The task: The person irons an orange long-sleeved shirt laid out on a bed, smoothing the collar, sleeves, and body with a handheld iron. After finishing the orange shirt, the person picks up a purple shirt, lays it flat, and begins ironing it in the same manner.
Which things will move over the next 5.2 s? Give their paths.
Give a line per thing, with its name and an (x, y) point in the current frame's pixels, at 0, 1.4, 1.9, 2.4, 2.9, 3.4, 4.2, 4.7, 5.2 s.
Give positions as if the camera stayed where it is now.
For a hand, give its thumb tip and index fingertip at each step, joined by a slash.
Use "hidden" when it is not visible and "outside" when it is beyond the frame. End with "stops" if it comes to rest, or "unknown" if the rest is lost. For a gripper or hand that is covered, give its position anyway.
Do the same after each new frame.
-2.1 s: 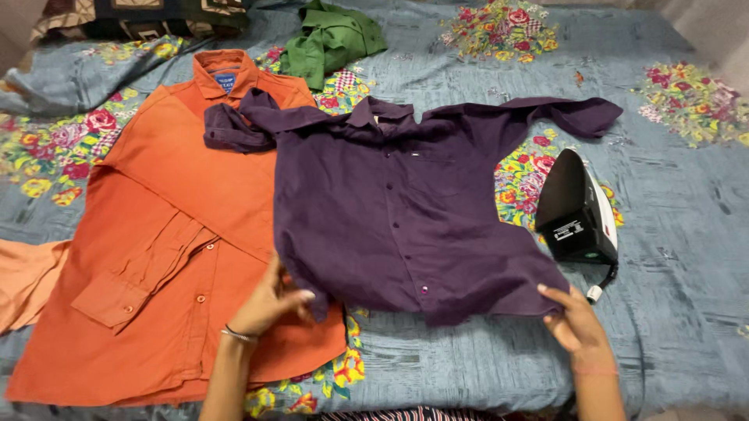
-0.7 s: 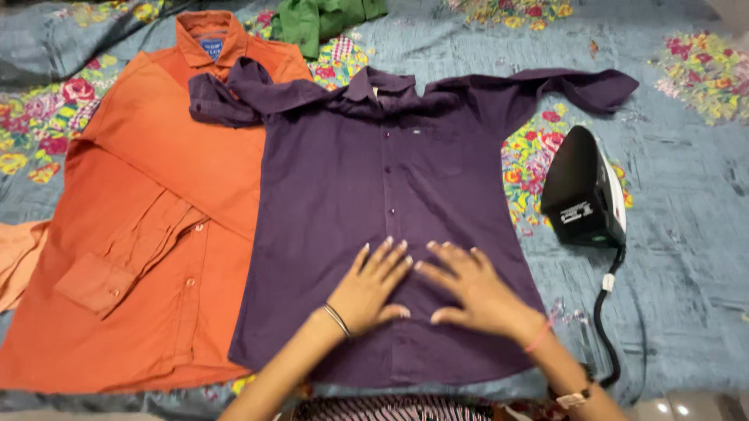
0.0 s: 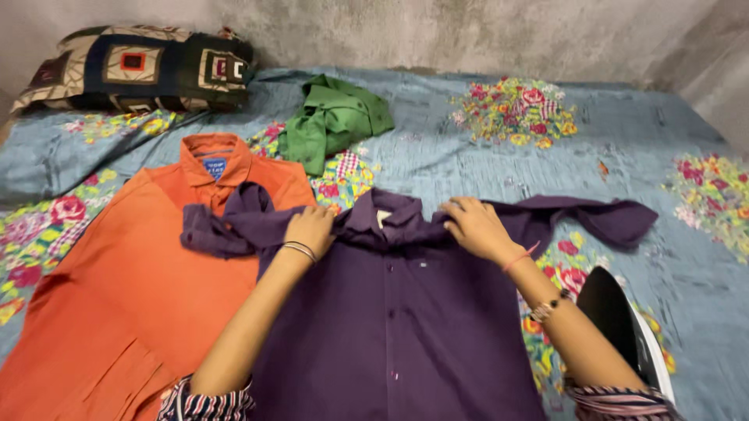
purple long-sleeved shirt: (391, 333) (385, 326) (374, 316) (363, 296) (402, 280) (367, 287) (392, 306) (394, 312) (383, 316)
left hand: (333, 234)/(335, 208) (221, 248)/(208, 219) (49, 219)/(14, 213) outside outside outside (361, 178)/(344, 183) (378, 186)/(376, 183) (281, 292)/(255, 260)
right hand: (445, 231)/(441, 209) (338, 201)/(331, 182) (253, 220)/(246, 201) (246, 182)/(255, 182) (183, 255)/(180, 239) (199, 266)/(184, 246) (414, 179)/(429, 191) (406, 174)/(399, 176) (472, 315)/(486, 284)

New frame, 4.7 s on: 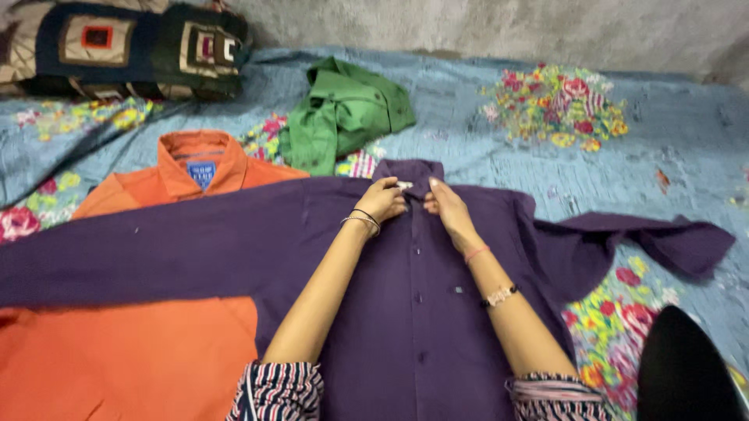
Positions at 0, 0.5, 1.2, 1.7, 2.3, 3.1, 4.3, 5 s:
purple long-sleeved shirt: (421, 339) (415, 356) (420, 405) (412, 399) (412, 399) (388, 307) (396, 265) (396, 265)
black and white electric iron: (686, 372) (686, 372) (686, 372) (686, 372) (686, 372) (686, 372) outside (730, 295)
left hand: (402, 193)/(399, 187) (296, 332)/(265, 293) outside outside outside (672, 283)/(691, 256) (628, 307)/(643, 284) (660, 284)/(656, 254)
right hand: (436, 181)/(426, 181) (524, 361)/(540, 324) outside outside outside/(725, 391) outside outside/(748, 411) outside

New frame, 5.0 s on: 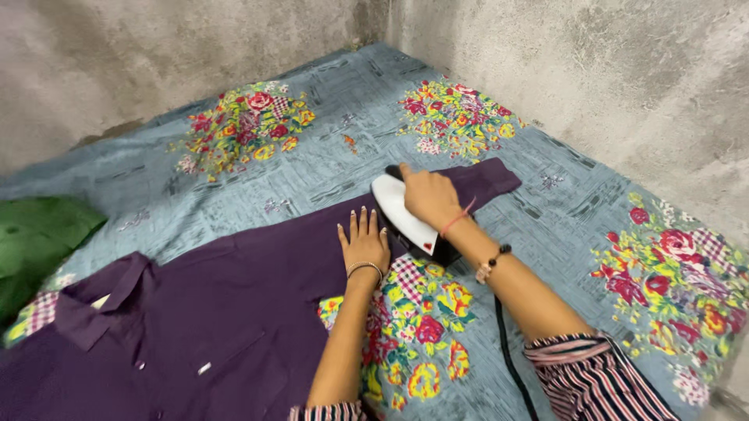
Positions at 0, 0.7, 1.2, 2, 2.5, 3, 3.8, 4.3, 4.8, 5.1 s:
black and white electric iron: (412, 215) (505, 194) (488, 188) (395, 265) (341, 257) (230, 345) (182, 332) (140, 318) (151, 320) (120, 295)
left hand: (385, 230)/(372, 209) (393, 233)/(376, 210) (391, 234)/(374, 212) (318, 241)/(315, 229) (290, 305)/(276, 272) (215, 355)/(192, 330) (136, 322)/(95, 316) (101, 338)/(85, 326) (117, 337)/(88, 319) (114, 323)/(86, 302)
right hand: (413, 186)/(406, 165) (512, 164)/(515, 147) (482, 161)/(486, 146) (384, 234)/(381, 203) (328, 220)/(332, 200) (218, 304)/(215, 265) (167, 295)/(169, 259) (125, 273)/(129, 239) (132, 279)/(129, 250) (95, 263)/(86, 234)

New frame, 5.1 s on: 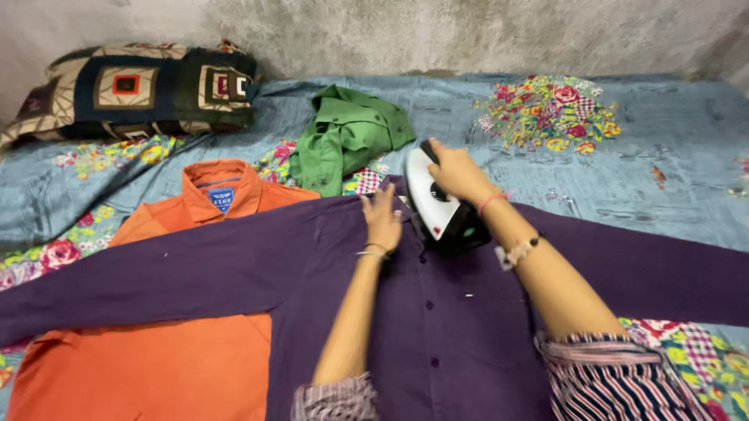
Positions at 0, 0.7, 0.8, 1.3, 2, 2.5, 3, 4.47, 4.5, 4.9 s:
black and white electric iron: (442, 201) (421, 243) (418, 245) (399, 275) (378, 290) (357, 306) outside (500, 324) (503, 322) (502, 283)
left hand: (395, 216)/(387, 190) (371, 243)/(346, 225) (372, 250)/(345, 232) (345, 242)/(334, 213) (320, 254)/(309, 229) (309, 300)/(307, 278) (293, 368)/(284, 336) (398, 372)/(390, 335) (426, 378)/(415, 341) (468, 395)/(448, 353)
right hand: (431, 167)/(433, 143) (414, 207)/(416, 182) (409, 213)/(415, 184) (391, 240)/(391, 202) (362, 252)/(368, 216) (348, 263)/(357, 238) outside/(350, 360) (489, 279)/(498, 243) (493, 275)/(501, 241) (493, 250)/(511, 215)

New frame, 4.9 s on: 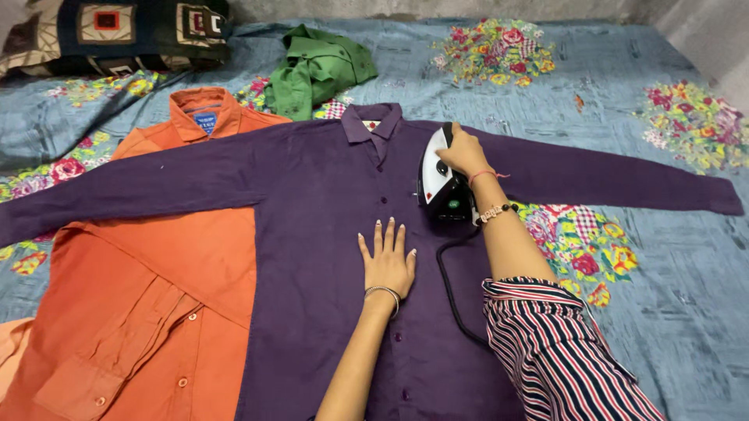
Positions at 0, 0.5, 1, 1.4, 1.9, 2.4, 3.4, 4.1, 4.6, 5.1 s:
black and white electric iron: (446, 180) (495, 302) (497, 299) (456, 269) (489, 415) (468, 328) (498, 410) (483, 384) (373, 350) (335, 374)
left hand: (413, 251)/(400, 225) (411, 257)/(399, 231) (418, 281)/(406, 250) (411, 281)/(403, 253) (421, 342)/(410, 304) (420, 334)/(417, 301) outside/(415, 353) (342, 366)/(317, 310) (297, 385)/(267, 336) (273, 391)/(268, 354)
right hand: (438, 152)/(453, 126) (500, 293)/(508, 238) (500, 292)/(504, 239) (458, 258)/(458, 208) (487, 406)/(487, 335) (463, 310)/(470, 257) (499, 398)/(497, 332) (487, 387)/(483, 317) (373, 341)/(365, 281) (324, 364)/(313, 304)

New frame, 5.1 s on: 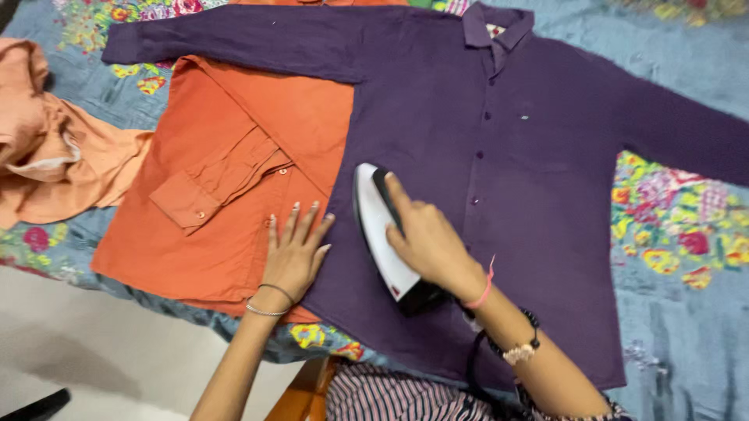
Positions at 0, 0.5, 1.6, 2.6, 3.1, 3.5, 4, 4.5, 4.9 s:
black and white electric iron: (394, 240) (348, 272) (449, 94) (398, 43) (339, 40) (297, 22) (238, 11) (158, 11) (135, 12)
left hand: (328, 247)/(330, 215) (262, 221)/(256, 194) (388, 126)/(379, 100) (352, 49)/(329, 23) (254, 56)/(221, 29) (142, 56)/(117, 42) (129, 52)/(102, 55) (113, 59)/(89, 47) (108, 60)/(58, 41)
right hand: (387, 229)/(391, 172) (341, 266)/(328, 208) (456, 65)/(473, 29) (392, 19)/outside (334, 21)/outside (286, 11)/outside outside outside outside

